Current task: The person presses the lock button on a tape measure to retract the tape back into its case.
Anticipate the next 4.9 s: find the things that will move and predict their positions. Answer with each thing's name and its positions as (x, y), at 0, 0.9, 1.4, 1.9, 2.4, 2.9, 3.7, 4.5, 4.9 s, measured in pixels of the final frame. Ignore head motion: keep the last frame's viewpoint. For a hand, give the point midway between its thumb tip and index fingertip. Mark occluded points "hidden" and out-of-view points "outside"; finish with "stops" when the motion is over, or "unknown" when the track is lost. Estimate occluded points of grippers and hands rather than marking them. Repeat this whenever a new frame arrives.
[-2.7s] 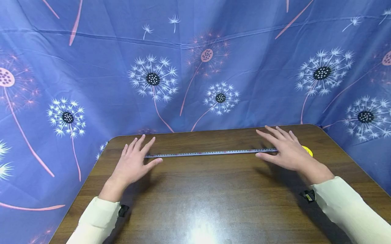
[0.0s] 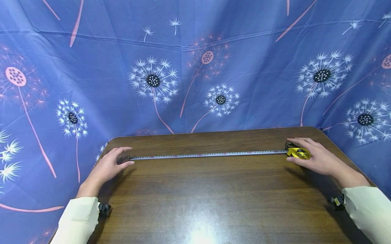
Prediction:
left hand: (134, 156) (134, 158) (134, 158) (135, 158) (134, 157) (134, 158) (130, 160) (127, 157) (126, 153)
right hand: (294, 149) (296, 153) (296, 154) (296, 155) (297, 155) (298, 155) (298, 155) (303, 152) (304, 149)

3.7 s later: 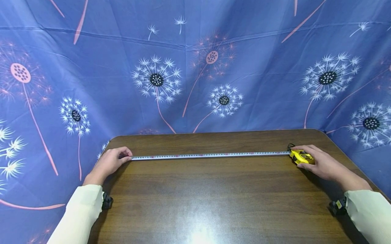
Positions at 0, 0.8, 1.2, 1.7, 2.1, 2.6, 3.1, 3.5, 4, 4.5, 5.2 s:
yellow tape measure: (302, 157) (306, 154) (308, 152) (312, 149) (314, 148) (316, 146) (316, 146) stops
left hand: (132, 159) (130, 155) (128, 152) (127, 149) (127, 148) stops
right hand: (301, 158) (306, 154) (308, 152) (311, 149) (313, 148) (315, 147) (314, 146) (313, 149) (314, 151) (314, 154) (315, 155)

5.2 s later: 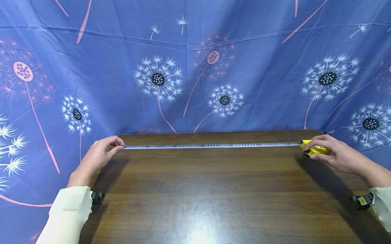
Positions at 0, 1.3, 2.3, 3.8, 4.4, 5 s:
yellow tape measure: (315, 148) (312, 148) (311, 149) (303, 150) (300, 152) (298, 152)
right hand: (315, 155) (313, 155) (311, 149) (302, 151) (299, 153) (297, 153)

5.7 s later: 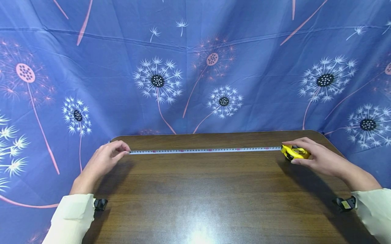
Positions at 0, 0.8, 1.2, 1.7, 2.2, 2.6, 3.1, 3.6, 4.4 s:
yellow tape measure: (295, 153) (293, 153) (292, 153) (292, 153) (290, 153) (288, 153) (287, 153) (286, 153) (283, 153)
right hand: (294, 154) (292, 154) (291, 154) (291, 154) (290, 154) (288, 154) (286, 154) (285, 154) (282, 154)

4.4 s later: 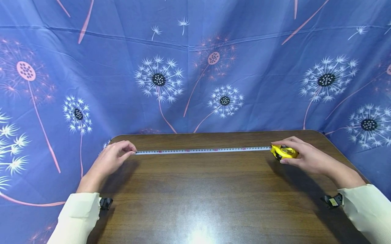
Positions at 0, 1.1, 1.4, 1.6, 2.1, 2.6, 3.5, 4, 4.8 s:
yellow tape measure: (284, 152) (281, 154) (281, 154) (280, 154) (278, 154) (278, 154) (276, 155) (274, 155) (272, 155)
left hand: (136, 153) (138, 153) (139, 153) (139, 153) (140, 154) (140, 154) (142, 155) (144, 155) (145, 155)
right hand: (283, 154) (279, 155) (278, 155) (277, 156) (276, 156) (275, 156) (273, 158) (272, 158) (270, 158)

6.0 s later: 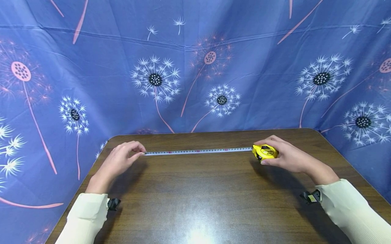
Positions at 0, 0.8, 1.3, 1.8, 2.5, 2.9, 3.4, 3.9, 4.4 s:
yellow tape measure: (265, 152) (262, 153) (260, 153) (259, 153) (256, 154) (254, 154) (253, 154) (252, 155) (249, 155)
left hand: (146, 155) (148, 155) (149, 155) (151, 155) (153, 156) (155, 156) (156, 156) stops
right hand: (262, 155) (259, 155) (257, 155) (255, 156) (253, 156) (252, 156) (250, 157) (249, 157) (247, 158)

